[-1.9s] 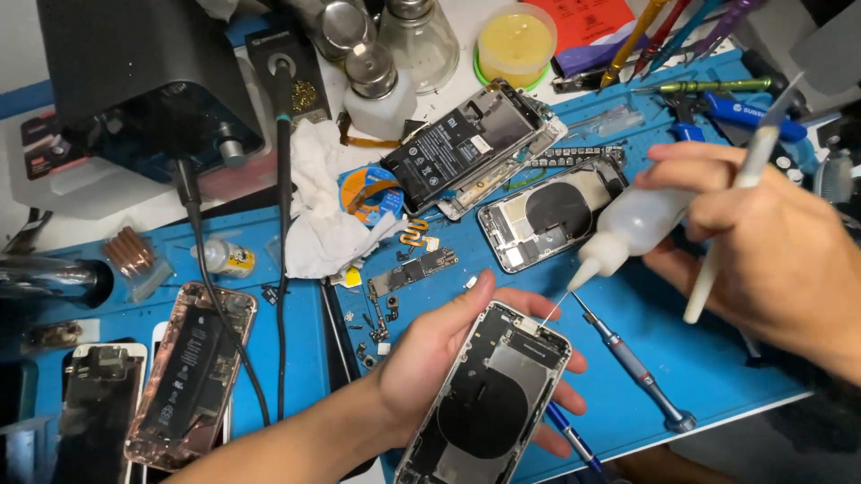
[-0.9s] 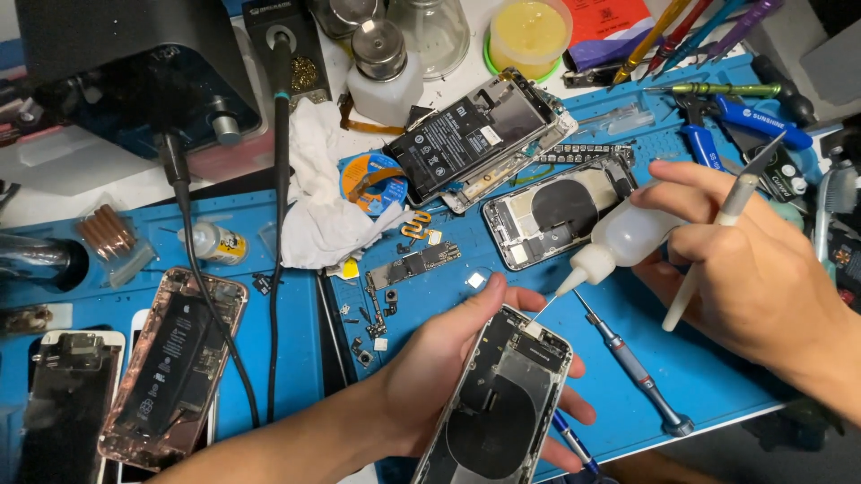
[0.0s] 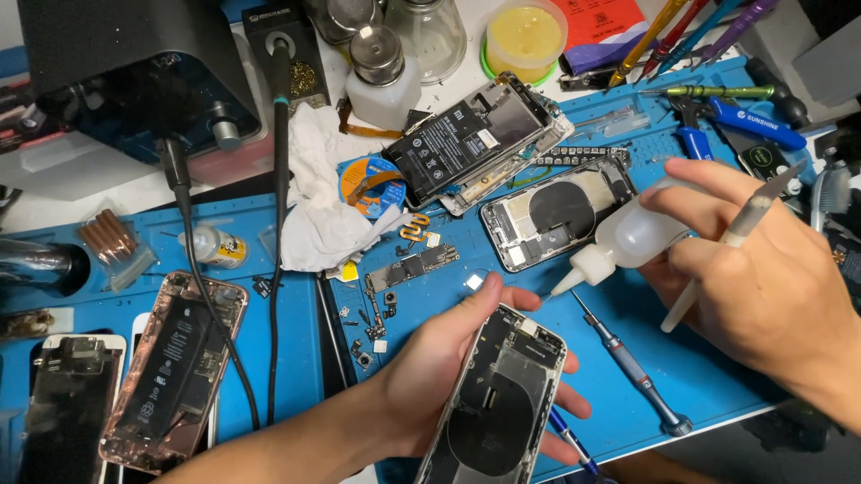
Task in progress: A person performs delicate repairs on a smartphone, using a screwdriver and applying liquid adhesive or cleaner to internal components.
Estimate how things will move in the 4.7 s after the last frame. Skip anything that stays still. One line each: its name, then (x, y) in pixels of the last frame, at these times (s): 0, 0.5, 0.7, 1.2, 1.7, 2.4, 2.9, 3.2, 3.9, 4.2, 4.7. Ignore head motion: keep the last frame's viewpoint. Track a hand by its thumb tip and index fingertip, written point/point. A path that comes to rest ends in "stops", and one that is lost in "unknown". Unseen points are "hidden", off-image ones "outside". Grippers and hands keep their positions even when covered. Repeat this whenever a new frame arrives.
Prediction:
needle-tip plastic squeeze bottle: (626, 238) (631, 239) (634, 240) (662, 240) (655, 246) (660, 249) (674, 239) (708, 194) (743, 120) (703, 119) (698, 118)
white-handled scalpel: (725, 250) (736, 254) (749, 252) (769, 253) (761, 257) (774, 265) (787, 257) (812, 203) (789, 161) (753, 158) (770, 154)
left hand: (496, 271)/(544, 311) (492, 270)/(543, 310) (492, 271)/(543, 310) (493, 271)/(544, 309) (492, 271)/(543, 309) (494, 271)/(543, 309) (493, 270)/(542, 308) (491, 269)/(542, 309) (479, 267)/(539, 300) stops
right hand: (650, 245)/(687, 256) (654, 245)/(690, 268) (652, 251)/(706, 278) (658, 262)/(729, 261) (664, 262)/(718, 272) (673, 264)/(722, 274) (665, 266)/(745, 255) (696, 223)/(786, 193) (693, 156)/(788, 135) (668, 152)/(756, 130) (676, 153)/(760, 119)

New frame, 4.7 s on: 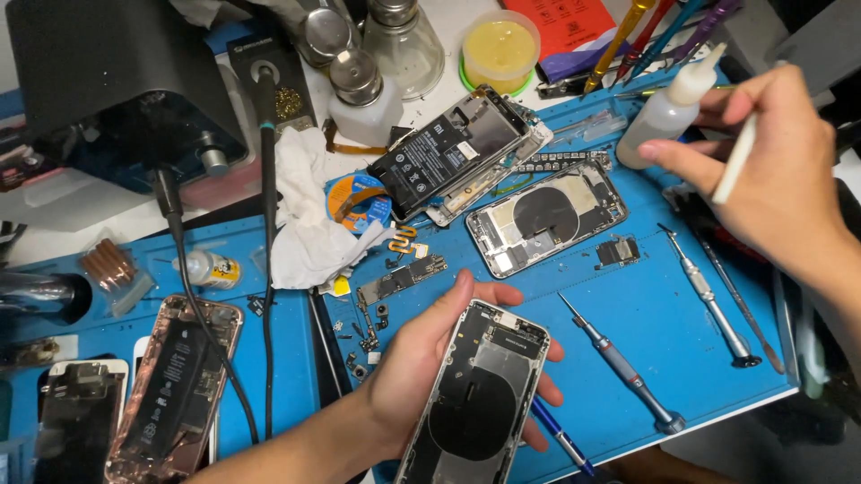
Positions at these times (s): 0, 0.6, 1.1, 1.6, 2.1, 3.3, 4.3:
white phone back housing with charging coil: (476, 398) (470, 403) (477, 403) (483, 401) (485, 411) stops
white-handled scalpel: (743, 148) (767, 334) (670, 364) (668, 367) (679, 391) (672, 357) (687, 369)
left hand: (467, 270)/(528, 300) (479, 279)/(542, 308) (483, 285)/(545, 310) (487, 292)/(542, 314) (490, 302)/(517, 311) (484, 308)/(514, 319) (488, 304)/(521, 324)
right hand: (653, 152)/(730, 115) (720, 344)/(710, 318) (571, 356)/(582, 344) (567, 360)/(576, 349) (554, 369)/(574, 366) (573, 371)/(590, 362) (582, 369)/(598, 365)

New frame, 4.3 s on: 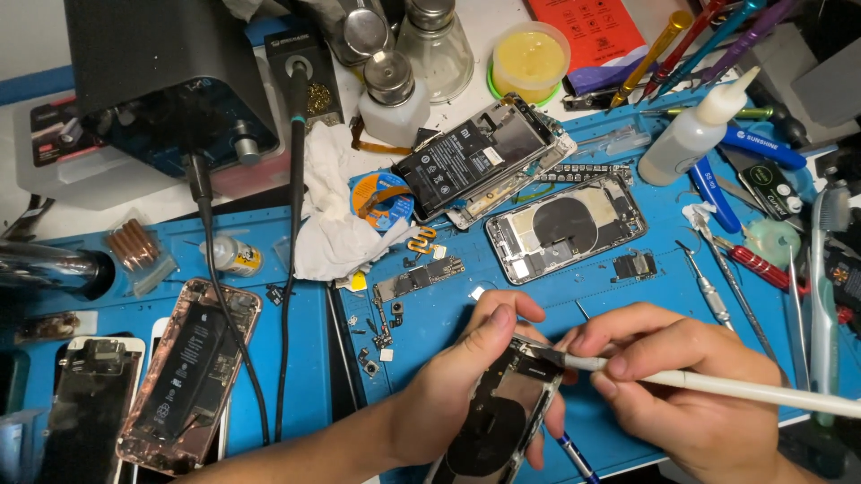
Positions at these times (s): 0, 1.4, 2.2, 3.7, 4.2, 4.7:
white phone back housing with charging coil: (500, 419) (502, 431) (527, 425) (627, 471) (625, 465) (614, 441)
white-handled scalpel: (706, 384) (710, 434) (676, 419) outside outside (782, 451)
left hand: (505, 308)/(536, 331) (527, 328)/(547, 340) (469, 308)/(517, 298) outside outside unknown
right hand: (599, 379)/(616, 375) (578, 391)/(617, 414) (577, 435)/(627, 395) outside/(794, 483) outside/(795, 483) (686, 474)/(762, 445)

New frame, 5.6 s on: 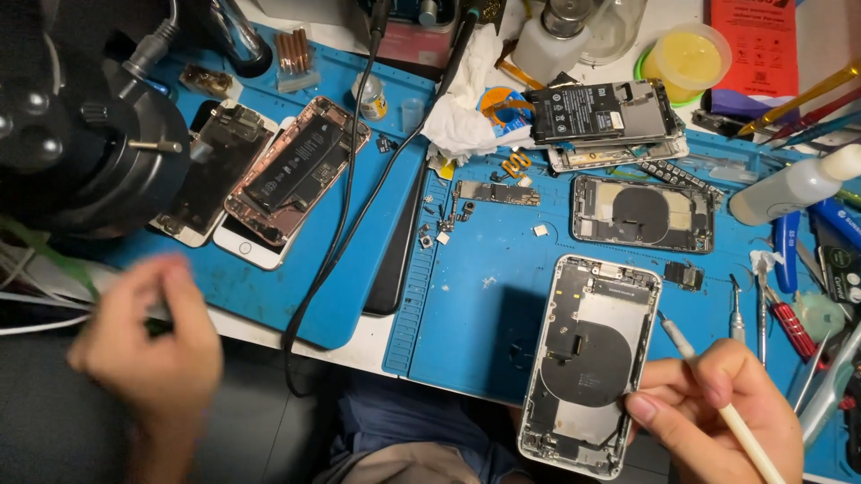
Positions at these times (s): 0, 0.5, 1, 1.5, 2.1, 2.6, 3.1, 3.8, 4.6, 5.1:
white phone back housing with charging coil: (591, 366) (619, 344) (598, 308) (553, 306) (556, 315) (558, 322) (556, 320) (565, 316) (556, 321) (553, 316)
white-handled scalpel: (727, 410) (754, 433) (743, 385) (763, 370) (744, 374) (759, 378) (753, 379) (752, 380) (749, 379) (741, 375)
left hand: (172, 268)/(166, 259) (581, 322)/(586, 298) (610, 297)/(619, 299) (571, 302)/(598, 276) (587, 296)/(613, 288) (594, 298)/(619, 307) (590, 301)/(614, 325) (591, 305)/(601, 349) (592, 303)/(610, 313) (587, 299)/(601, 324)
right hand: (634, 408)/(708, 402) (656, 393)/(728, 401) (669, 349)/(704, 361) (731, 338)/(700, 304) (665, 328)/(677, 324) (659, 328)/(681, 330) (658, 328)/(683, 330) (655, 328)/(687, 341) (641, 322)/(670, 332) (638, 318)/(669, 328)

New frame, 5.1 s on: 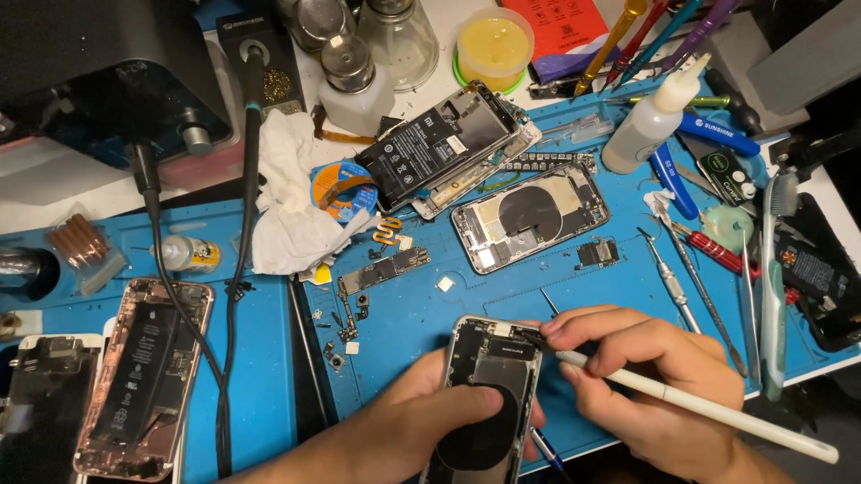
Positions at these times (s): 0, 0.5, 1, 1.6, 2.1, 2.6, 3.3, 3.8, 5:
white phone back housing with charging coil: (483, 411) (483, 409) (484, 412) (483, 412) (476, 405) (475, 401) (483, 417) (480, 411) (464, 394)
white-handled scalpel: (686, 401) (682, 405) (678, 411) (682, 413) (679, 404) (672, 413) (702, 399) (698, 395) (715, 155)
left hand: (503, 385)/(537, 382) (500, 379)/(541, 338) (502, 384)/(540, 336) (505, 386)/(539, 327) (496, 378)/(528, 409) (494, 382)/(531, 411) (505, 388)/(543, 343) (498, 385)/(540, 364) (478, 358)/(523, 373)
right hand: (564, 372)/(597, 373) (563, 377)/(596, 377) (557, 379)/(589, 381) (560, 377)/(591, 383) (559, 377)/(587, 374) (557, 378)/(587, 380) (573, 378)/(607, 379) (570, 376)/(604, 373) (623, 155)/(741, 105)

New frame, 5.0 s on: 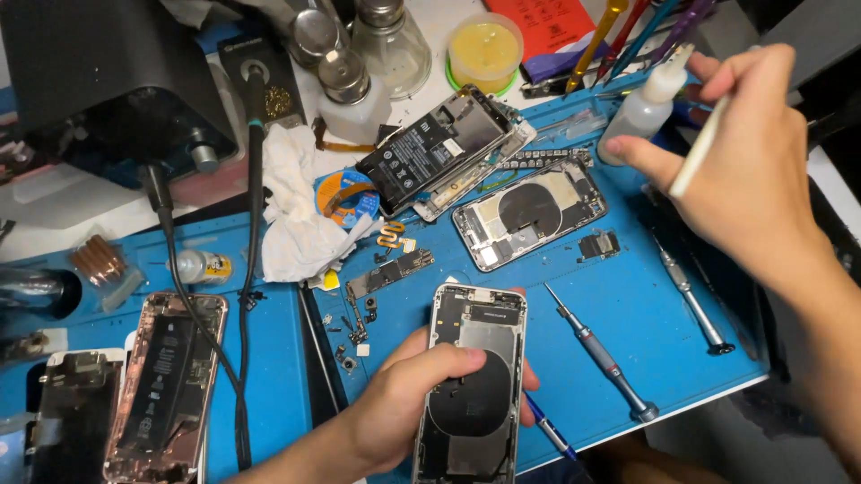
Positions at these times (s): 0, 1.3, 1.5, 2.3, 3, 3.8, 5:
needle-tip plastic squeeze bottle: (639, 117) (589, 225) (590, 221) (629, 191) (636, 122) stops
white-handled scalpel: (702, 141) (633, 243) (633, 248) (699, 207) (707, 137) (774, 280) (671, 388)
left hand: (481, 352)/(527, 365) (495, 366)/(539, 348) (493, 366)/(537, 334) (492, 365)/(531, 346) (491, 365)/(529, 350) (490, 365)/(536, 354) (491, 363)/(528, 324)
right hand: (613, 147)/(723, 91) (594, 232)/(617, 247) (604, 227)/(615, 246) (617, 207)/(689, 202) (620, 148)/(700, 102) (817, 305)/(739, 240) (566, 369)/(564, 367)

